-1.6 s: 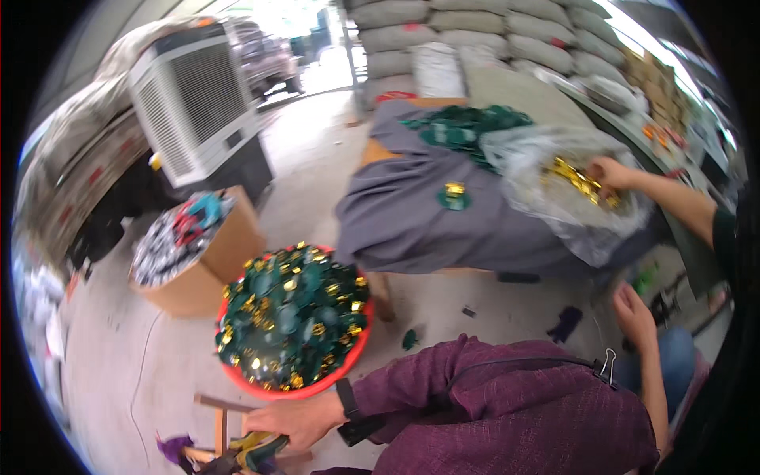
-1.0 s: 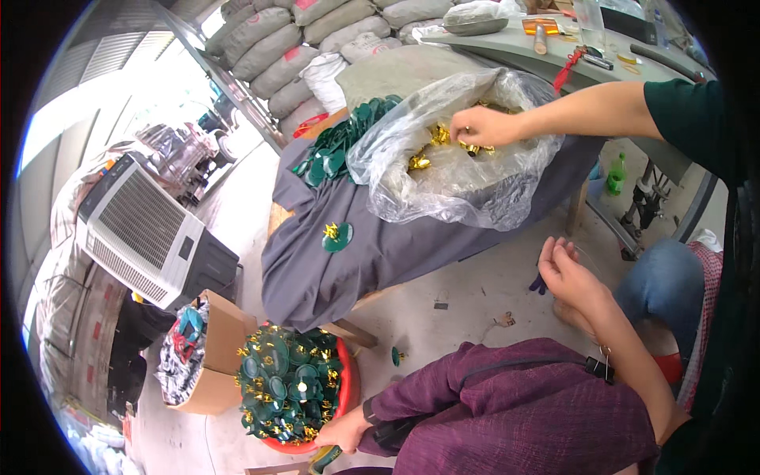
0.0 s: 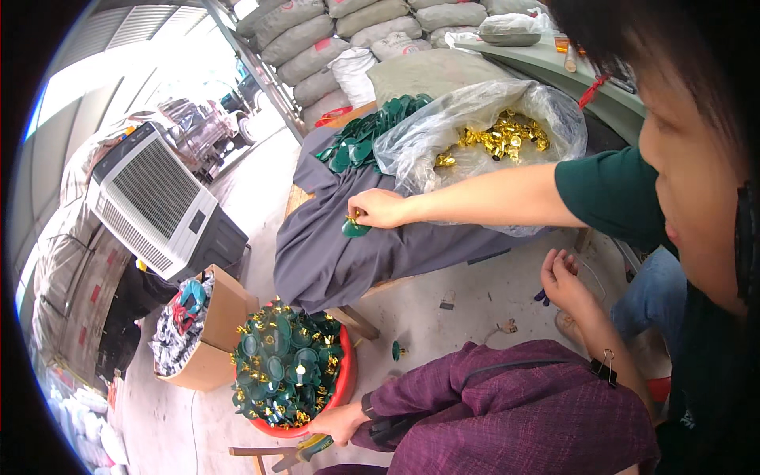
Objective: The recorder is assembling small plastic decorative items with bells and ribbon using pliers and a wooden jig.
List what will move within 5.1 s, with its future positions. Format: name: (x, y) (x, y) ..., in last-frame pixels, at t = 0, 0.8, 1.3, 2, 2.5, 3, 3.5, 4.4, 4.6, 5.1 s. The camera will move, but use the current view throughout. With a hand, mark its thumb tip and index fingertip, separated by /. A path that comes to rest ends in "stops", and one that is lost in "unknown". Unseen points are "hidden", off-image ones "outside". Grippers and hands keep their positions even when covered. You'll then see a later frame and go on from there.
pliers with yellow-green handles: (304, 450) (306, 452) (305, 449) (255, 459) outside outside (219, 408) (258, 369) (242, 382) outside
wooden stick: hidden hidden hidden outside outside outside (235, 442) (259, 396) (246, 412) outside
green disc with gold bell: hidden hidden hidden hidden hidden hidden hidden (279, 415) (266, 438) outside
right hand: (342, 441)/(323, 436) (346, 446)/(324, 438) (346, 445)/(315, 437) (285, 462)/(252, 451) (239, 470)/(213, 468) outside (245, 432)/(220, 420) (275, 394)/(252, 378) (261, 407)/(238, 393) outside

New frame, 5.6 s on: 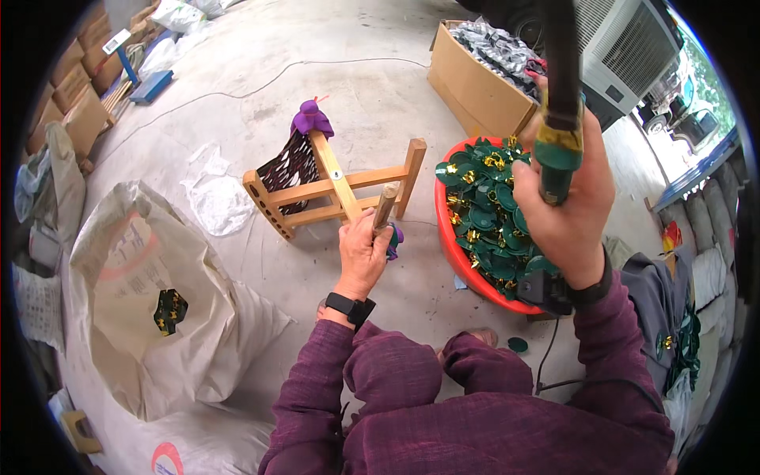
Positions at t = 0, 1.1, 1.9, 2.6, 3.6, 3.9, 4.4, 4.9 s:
pliers with yellow-green handles: (560, 119) (609, 213) (432, 198) (437, 201) (607, 206) (604, 214) (382, 208) (529, 106)
wooden stick: (385, 207) (558, 204) (404, 214) (381, 219) (558, 198) (548, 203) (461, 202) (379, 204)
green disc with gold bell: hidden (476, 234) (384, 237) (394, 239) hidden hidden hidden hidden
green disc with gold bell: hidden hidden hidden hidden hidden (456, 228) (367, 246) (392, 237)
left hand: (389, 231)/(386, 217) (471, 238)/(469, 225) (381, 238)/(377, 219) (389, 227)/(385, 218) (476, 257)/(485, 250) (442, 235)/(448, 220) (360, 234)/(359, 228) (390, 218)/(388, 214)
right hand: (507, 180)/(518, 114) (574, 236)/(588, 203) (451, 233)/(446, 187) (469, 227)/(452, 177) (576, 228)/(592, 192) (568, 233)/(583, 193) (415, 230)/(406, 187) (502, 171)/(487, 110)

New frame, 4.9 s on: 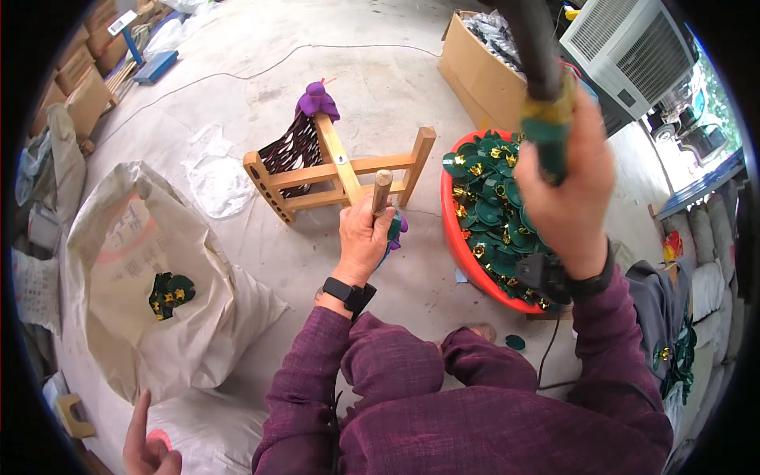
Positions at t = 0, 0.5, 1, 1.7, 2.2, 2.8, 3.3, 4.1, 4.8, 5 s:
pliers with yellow-green handles: (546, 101) (388, 216) (628, 197) (611, 219) (468, 198) (378, 215) (564, 110) (542, 186) (642, 247) (631, 242)
wooden stick: (381, 194) (417, 157) (585, 177) (569, 201) (425, 199) (413, 171) (396, 190) (467, 166) (605, 208) (594, 203)
green disc with gold bell: hidden hidden hidden (494, 241) (383, 225) (391, 224) (398, 223) hidden hidden hidden
left hand: (392, 209)/(389, 204) (381, 230)/(375, 219) (377, 216)/(384, 188) (481, 243)/(478, 240) (381, 228)/(381, 212) (399, 223)/(390, 204) (397, 210)/(392, 202) (228, 241)/(224, 231) (493, 207)/(504, 188) (498, 204)/(503, 200)
right hand: (513, 167)/(502, 102) (415, 239)/(397, 194) (595, 207)/(617, 173) (576, 236)/(599, 201) (472, 220)/(474, 171) (400, 230)/(389, 190) (513, 168)/(518, 102) (521, 222)/(526, 163) (612, 255)/(630, 228) (603, 248)/(621, 224)

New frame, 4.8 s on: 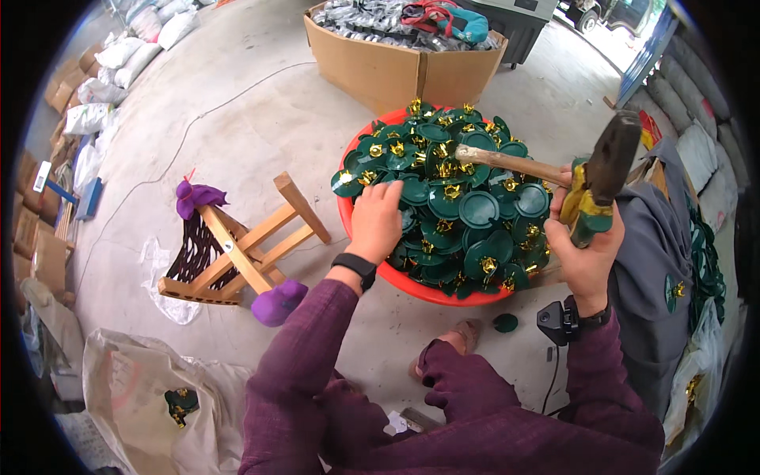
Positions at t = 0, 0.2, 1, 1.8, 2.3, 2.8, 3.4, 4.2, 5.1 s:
pliers with yellow-green handles: (594, 196) (572, 196) (227, 302) (256, 280) (252, 267) (551, 169) (516, 183) (229, 329) (398, 113)
wooden stick: (513, 164) (493, 165) (223, 329) (270, 270) (226, 294) (473, 177) (422, 199) (250, 265) (298, 203)
green disc with gold bell: hidden (406, 183) (274, 298) (291, 291) (220, 315) hidden hidden hidden hidden
green disc with gold bell: hidden hidden hidden hidden hidden hidden (363, 232) hidden (177, 352)
left hand: (396, 211)/(398, 185) (403, 203)/(406, 196) (259, 298)/(265, 292) (278, 278)/(273, 268) (224, 327)/(210, 320) (340, 249)/(341, 222) (352, 239)/(352, 221) (285, 287)/(273, 277) (170, 349)/(166, 347)
right hand: (548, 225)/(563, 176) (533, 220)/(546, 176) (277, 320)/(236, 290) (312, 272)/(252, 246) (279, 306)/(224, 268) (507, 210)/(524, 154) (468, 230)/(474, 164) (266, 320)/(220, 303) (363, 214)/(334, 140)

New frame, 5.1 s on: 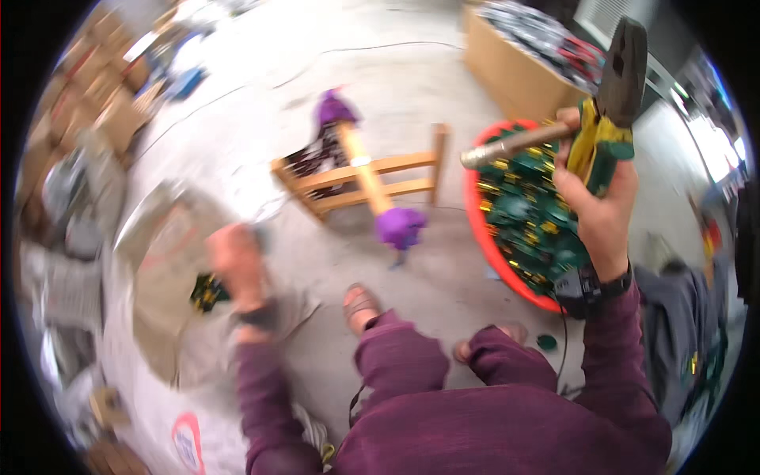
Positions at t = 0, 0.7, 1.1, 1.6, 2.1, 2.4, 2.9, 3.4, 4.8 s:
pliers with yellow-green handles: (608, 125) (628, 208) (626, 180) (620, 170) (402, 200) (374, 226) (546, 81) (401, 159) (454, 204)
wooden stick: (515, 142) (580, 193) (569, 169) (551, 162) (379, 220) (416, 177) (406, 193) (408, 195) (424, 157)
green disc with gold bell: hidden hidden (516, 204) (495, 210) (388, 232) (395, 233) (409, 234) (411, 221) hidden
left hand: (250, 231)/(247, 228) (503, 217)/(503, 214) (504, 215)/(505, 213) (474, 198)/(474, 200) (365, 225)/(371, 231) (398, 218)/(389, 199) (414, 217)/(407, 209) (420, 218)/(410, 205) (412, 214)/(411, 206)
right hand: (557, 172)/(565, 117) (598, 222)/(615, 188) (588, 200)/(610, 162) (574, 192)/(596, 148) (422, 224)/(410, 179) (404, 231)/(387, 195) (514, 136)/(492, 55) (423, 202)/(406, 165) (463, 222)/(444, 175)

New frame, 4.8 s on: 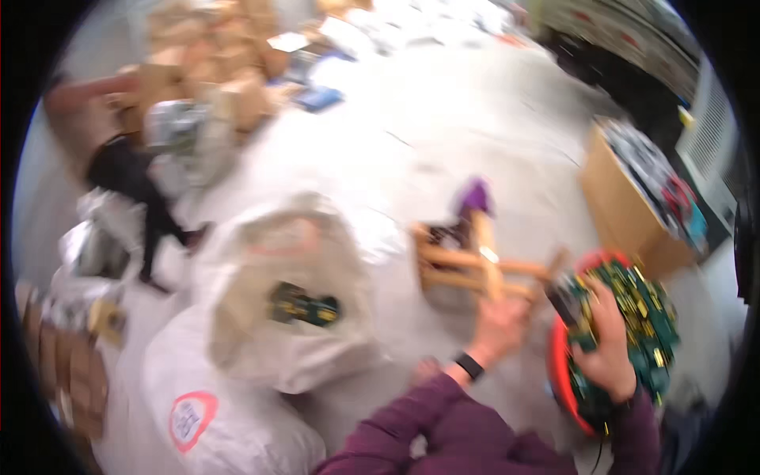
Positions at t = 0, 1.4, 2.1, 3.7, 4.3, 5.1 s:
pliers with yellow-green handles: (575, 323) (679, 389) (665, 374) (553, 321) (656, 332) (636, 385)
wooden stick: (547, 273) (666, 367) (646, 356) hidden (626, 312) (608, 381)
green disc with gold bell: hidden hidden (577, 302) (520, 335) (365, 282) hidden
left hand: (520, 317)/(522, 311) (570, 318)/(570, 307) (572, 303)/(572, 296) (522, 321)/(524, 309) (368, 284)/(358, 272) (514, 307)/(513, 286)
right hand: (574, 338)/(578, 299) (660, 396)/(684, 369) (643, 385)/(665, 356) (574, 350)/(575, 308) (629, 346)/(647, 310) (614, 403)/(638, 372)

